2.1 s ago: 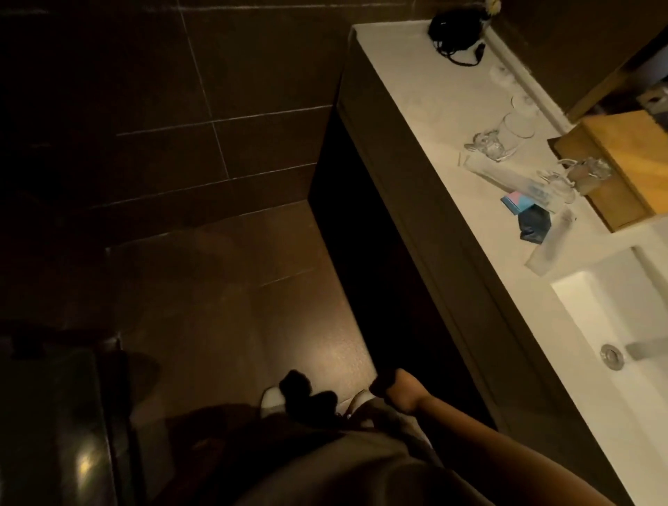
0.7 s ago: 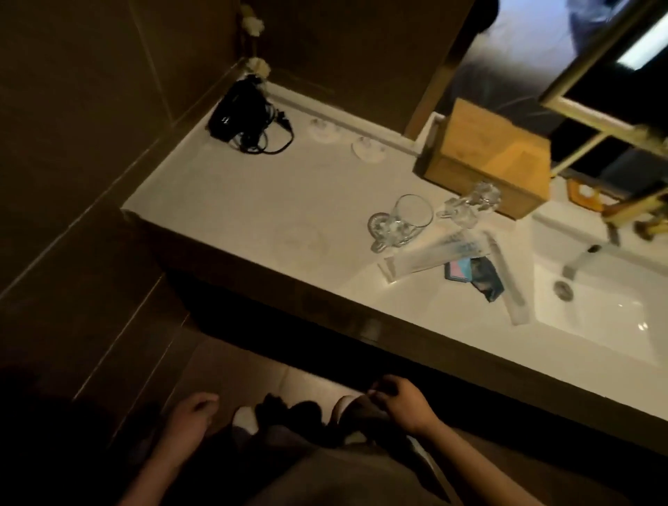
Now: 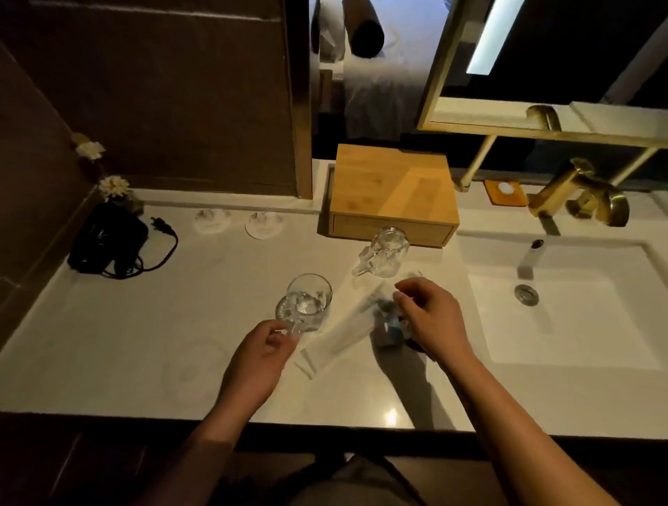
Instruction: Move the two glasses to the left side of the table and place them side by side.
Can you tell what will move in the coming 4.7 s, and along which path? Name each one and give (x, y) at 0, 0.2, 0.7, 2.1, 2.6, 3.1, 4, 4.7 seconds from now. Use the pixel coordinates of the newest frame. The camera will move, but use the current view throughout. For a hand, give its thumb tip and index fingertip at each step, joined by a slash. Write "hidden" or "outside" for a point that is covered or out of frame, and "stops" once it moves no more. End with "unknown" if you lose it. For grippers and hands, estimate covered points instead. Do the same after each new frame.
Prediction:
clear glass mug: (308, 299) (308, 300) (297, 284) (265, 268) (263, 265) (241, 258) (202, 203) (205, 209)
clear glass mug: (387, 251) (383, 245) (372, 259) (326, 255) (326, 256) (316, 248) (266, 206) (268, 215)
left hand: (296, 335)/(291, 326) (307, 326)/(307, 332) (286, 304)/(287, 314) (254, 289)/(254, 297) (254, 288)/(254, 293) (224, 272)/(230, 281) (189, 225)/(190, 220) (190, 233)/(188, 225)
right hand: (396, 292)/(392, 285) (379, 270)/(375, 251) (363, 262)/(365, 257) (347, 264)/(337, 262) (338, 260)/(345, 251) (319, 258)/(322, 262) (261, 213)/(266, 222) (267, 222)/(273, 228)

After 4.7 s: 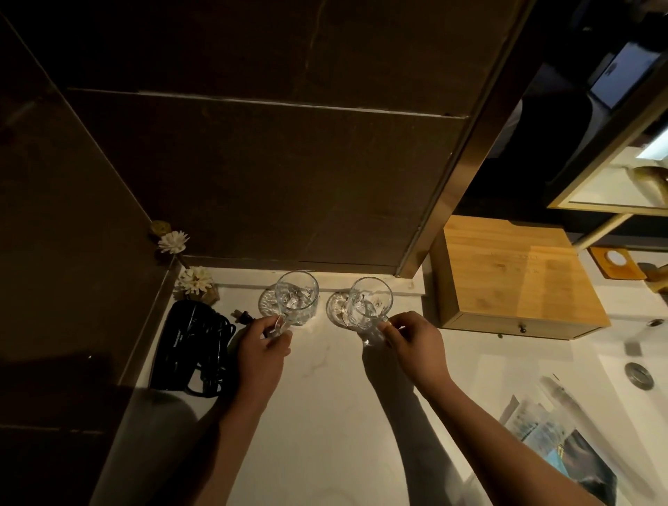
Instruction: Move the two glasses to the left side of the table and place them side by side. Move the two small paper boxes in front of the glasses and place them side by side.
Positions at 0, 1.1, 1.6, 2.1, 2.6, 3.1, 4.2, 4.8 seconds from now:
left hand: (287, 334)/(281, 320) (283, 326)/(282, 319) (290, 322)/(290, 316) (298, 327)/(294, 321) (305, 331)/(299, 324) (306, 328)/(304, 324) (305, 336)/(298, 328) (503, 488)/(489, 446)
right hand: (383, 322)/(385, 326) (365, 326)/(369, 332) (382, 371)/(395, 349) (381, 373)/(393, 351) (381, 372)/(394, 349) (380, 346)/(388, 334) (370, 336)/(376, 329) (591, 462)/(582, 452)

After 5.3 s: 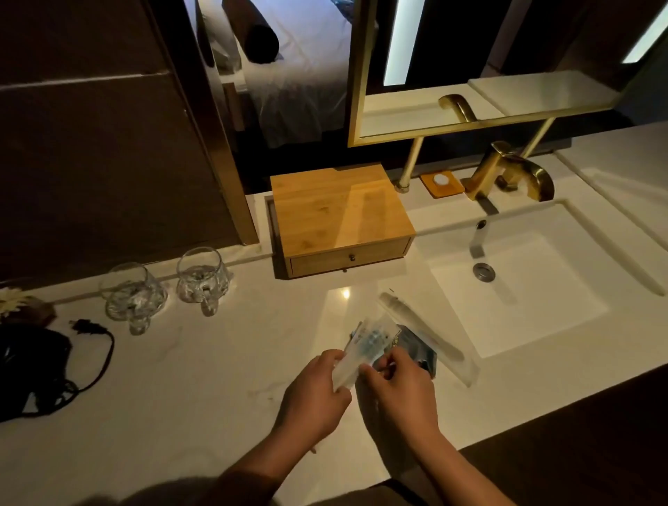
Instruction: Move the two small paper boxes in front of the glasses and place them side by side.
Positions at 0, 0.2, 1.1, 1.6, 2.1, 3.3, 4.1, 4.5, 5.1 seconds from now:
small blue and pink box: (353, 363) (353, 363) (353, 363) (376, 357) (336, 355) (146, 358) (143, 357) (149, 354) (144, 350)
small black packet: (416, 351) (416, 351) (416, 351) (391, 346) (406, 364) (233, 343) (199, 357) (197, 355) (209, 338)
long translucent toothbrush package: (343, 371) (329, 382) (265, 414) (250, 459) stops
long translucent toothbrush package: (355, 365) (342, 378) (306, 423) (303, 431) stops
left hand: (348, 387)/(347, 354) (335, 388)/(340, 362) (257, 441)/(262, 428) (384, 384)/(373, 320) (349, 377)/(326, 319) (156, 385)/(153, 338) (167, 380)/(148, 354) (170, 383)/(160, 357) (166, 380)/(163, 354)
right hand: (365, 363)/(375, 372) (359, 361)/(369, 364) (326, 373)/(327, 374) (394, 357)/(390, 320) (397, 344)/(395, 333) (237, 323)/(251, 325) (228, 336)/(231, 325) (214, 377)/(215, 351) (214, 365)/(222, 333)

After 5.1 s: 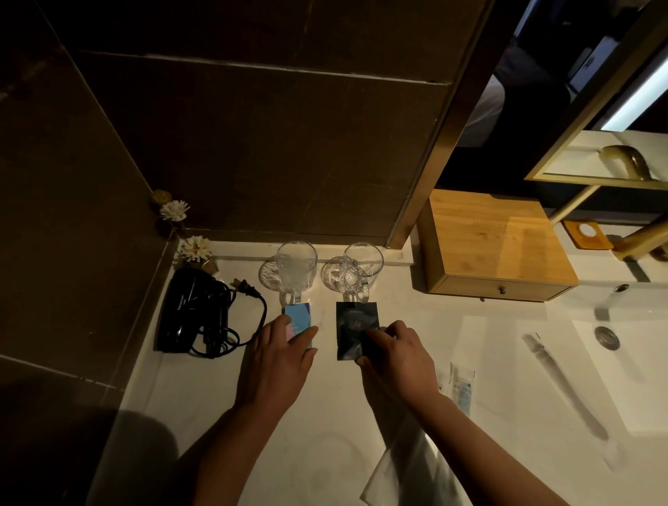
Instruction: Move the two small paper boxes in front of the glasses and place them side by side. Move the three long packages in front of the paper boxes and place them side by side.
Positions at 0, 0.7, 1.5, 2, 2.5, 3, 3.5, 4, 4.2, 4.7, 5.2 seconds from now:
long translucent toothbrush package: (390, 464) (390, 464) (390, 464) (390, 464) (422, 418) (395, 422) (301, 423) (285, 431) (283, 442) stops
long translucent toothbrush package: (454, 443) (454, 443) (454, 443) (454, 443) (458, 448) (461, 450) (453, 460) (380, 477) (366, 470) (356, 472) (351, 457)
left hand: (309, 358)/(309, 333) (304, 356)/(302, 329) (305, 355)/(298, 324) (355, 405)/(350, 372) (430, 446)/(420, 402) (403, 446)/(398, 422) (306, 451)/(301, 424) (295, 459)/(279, 427) (287, 458)/(280, 429) stops
right hand: (359, 358)/(366, 329) (358, 349)/(362, 321) (357, 346)/(362, 318) (433, 368)/(431, 354) (465, 410)/(470, 390) (447, 413)/(468, 374) (436, 418)/(442, 380) (371, 432)/(385, 396) (374, 425)/(387, 402) (353, 436)/(361, 421) (357, 427)/(360, 410)

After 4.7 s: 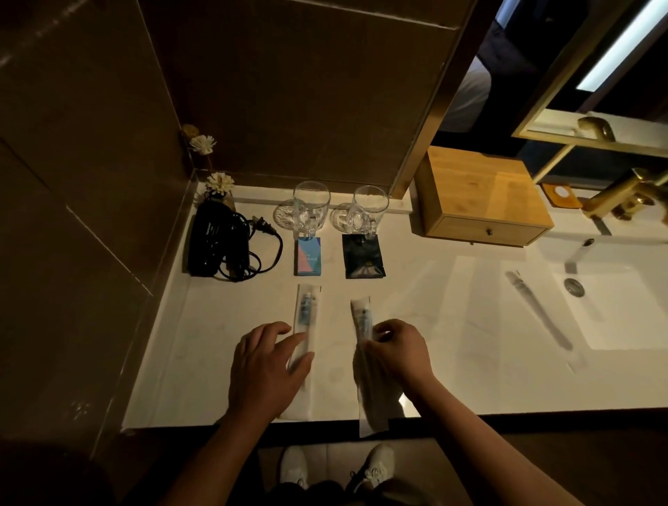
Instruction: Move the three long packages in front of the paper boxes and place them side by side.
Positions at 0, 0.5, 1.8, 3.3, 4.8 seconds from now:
long translucent toothbrush package: (368, 366) (365, 351) (345, 342) (349, 346) (349, 346)
long translucent comb package: (543, 314) (543, 314) (543, 314) (543, 314) (420, 345)
left hand: (306, 355)/(298, 339) (304, 358)/(298, 339) (312, 364)/(310, 339) (302, 351)/(301, 332) (283, 331)/(282, 315)
right hand: (365, 341)/(371, 331) (369, 330)/(370, 319) (342, 319)/(343, 295) (377, 331)/(375, 311) (433, 326)/(435, 339)

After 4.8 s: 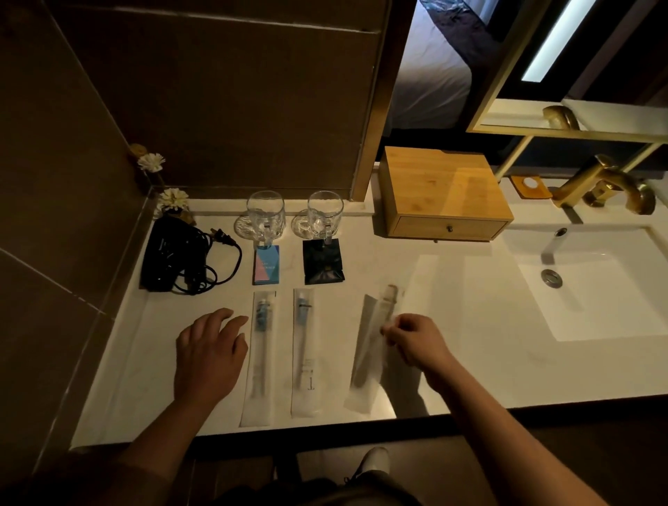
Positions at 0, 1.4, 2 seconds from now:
long translucent comb package: (375, 347) (341, 349) (342, 349)
right hand: (386, 327)/(388, 341) (343, 319)/(352, 317) (353, 323)/(357, 320)

